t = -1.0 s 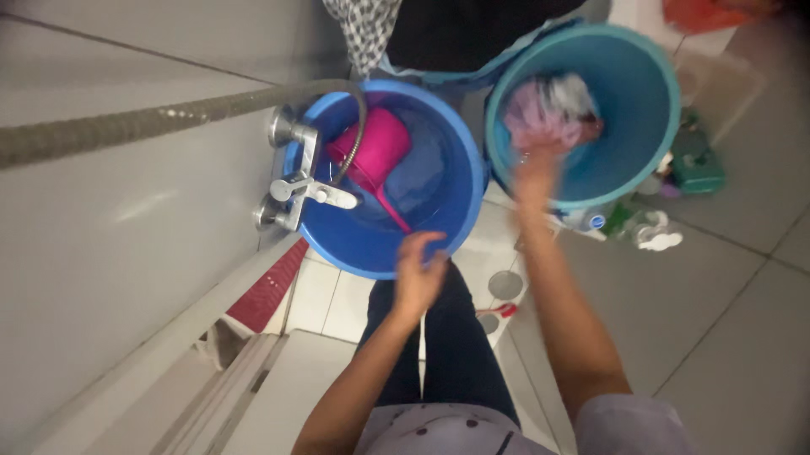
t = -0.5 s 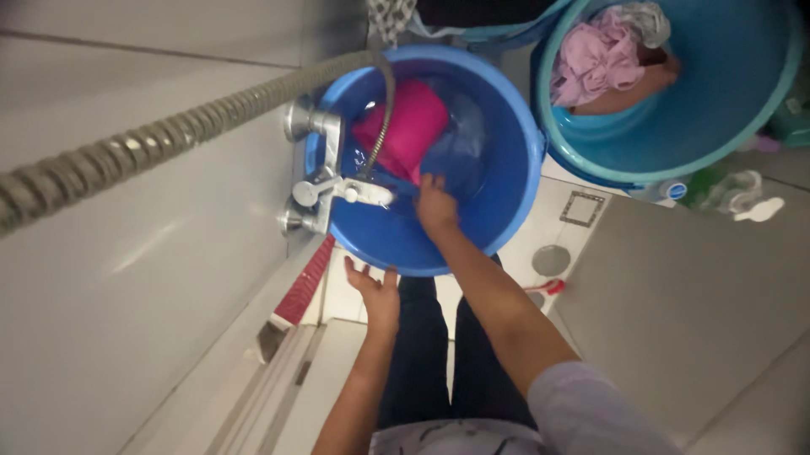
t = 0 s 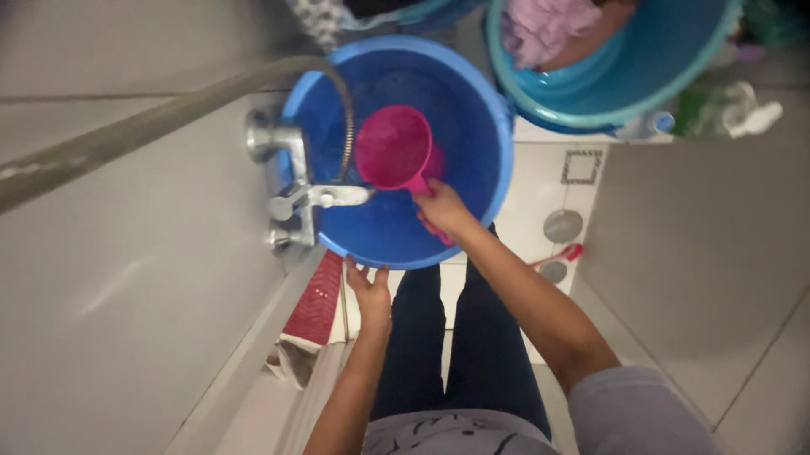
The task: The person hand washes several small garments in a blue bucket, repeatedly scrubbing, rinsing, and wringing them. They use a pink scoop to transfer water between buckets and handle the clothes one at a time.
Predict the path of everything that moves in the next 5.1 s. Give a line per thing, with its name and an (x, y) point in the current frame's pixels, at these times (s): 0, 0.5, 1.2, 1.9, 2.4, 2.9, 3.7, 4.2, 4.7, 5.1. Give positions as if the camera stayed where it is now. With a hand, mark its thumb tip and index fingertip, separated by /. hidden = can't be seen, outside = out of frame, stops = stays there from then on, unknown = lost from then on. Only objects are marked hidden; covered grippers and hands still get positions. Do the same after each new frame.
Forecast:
pink plastic water scoop: (395, 149) (606, 221) (664, 257) (591, 249) (586, 239) (585, 212) (653, 220) (656, 199) (513, 176) (463, 152)
red long-handled scrub brush: (557, 257) (557, 257) (557, 257) (540, 276) (526, 278) (518, 242) (591, 248) (593, 281) (623, 273) (600, 266)
left hand: (385, 266)/(348, 255) (414, 265)/(406, 246) (595, 252)/(593, 261) (550, 274)/(543, 247) (550, 263)/(544, 272) (547, 243)/(538, 219) (581, 240)/(601, 228) (611, 257)/(598, 226) (493, 232)/(461, 194) (450, 190)/(418, 170)
right hand: (417, 196)/(414, 190) (556, 302)/(541, 291) (615, 300)/(604, 294) (565, 262)/(561, 256) (529, 280)/(532, 283) (542, 266)/(549, 269) (625, 288)/(639, 277) (623, 291)/(625, 281) (627, 298)/(628, 299) (654, 277)/(645, 263)

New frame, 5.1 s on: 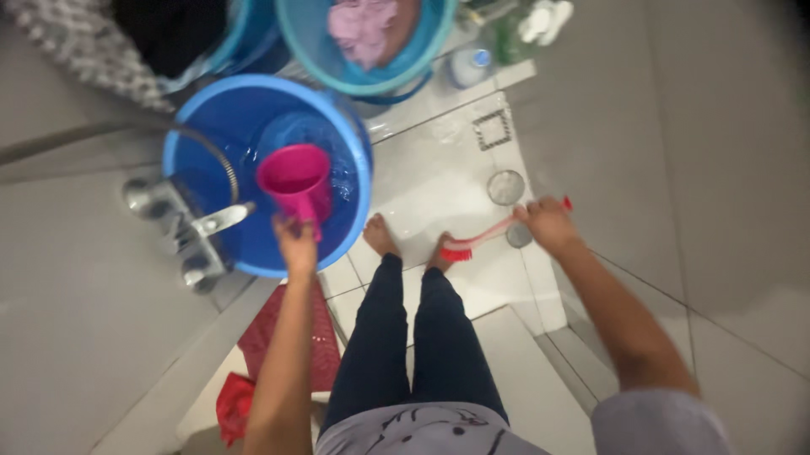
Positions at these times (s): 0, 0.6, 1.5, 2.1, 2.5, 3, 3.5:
pink plastic water scoop: (296, 183) (301, 154) stops
red long-handled scrub brush: (501, 227) (592, 148) (592, 118) (601, 117) (601, 117) hidden hidden
black-and-white checkered garment: (82, 48) (82, 48) (82, 48) (82, 48) (82, 48) outside outside
left hand: (308, 220)/(276, 214) (327, 248)/(290, 238) (337, 244)/(297, 228) (417, 272)/(396, 239) (344, 229)/(315, 198) (136, 75)/(119, 76) outside
right hand: (535, 218)/(523, 208) (617, 150)/(605, 141) (623, 117)/(616, 104) (465, 233)/(466, 203) (381, 182)/(386, 128) (122, 4)/outside outside

